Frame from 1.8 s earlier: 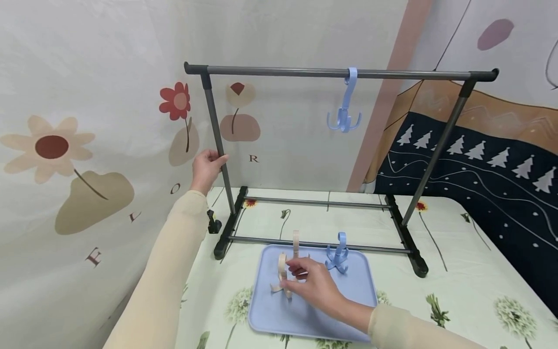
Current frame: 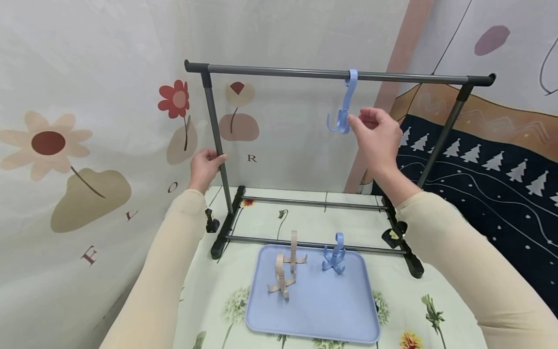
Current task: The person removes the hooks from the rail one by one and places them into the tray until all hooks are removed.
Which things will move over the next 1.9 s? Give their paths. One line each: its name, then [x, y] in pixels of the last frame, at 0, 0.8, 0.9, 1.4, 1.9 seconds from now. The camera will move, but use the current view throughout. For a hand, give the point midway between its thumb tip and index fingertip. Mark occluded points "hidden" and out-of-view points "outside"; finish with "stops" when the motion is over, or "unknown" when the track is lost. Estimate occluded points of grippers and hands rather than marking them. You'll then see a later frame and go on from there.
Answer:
right hand: [348, 113] [339, 95] stops

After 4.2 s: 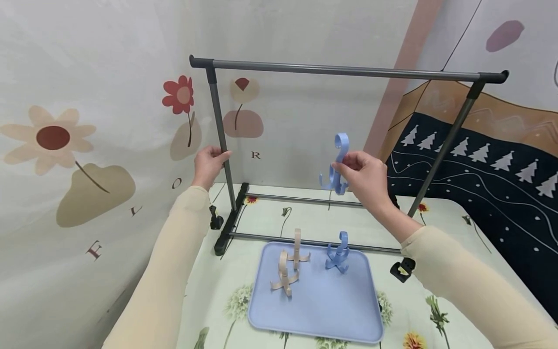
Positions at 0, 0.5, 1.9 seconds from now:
light blue four-prong hook: [337, 168] [331, 202] [326, 271]
right hand: [330, 163] [321, 198] [319, 267]

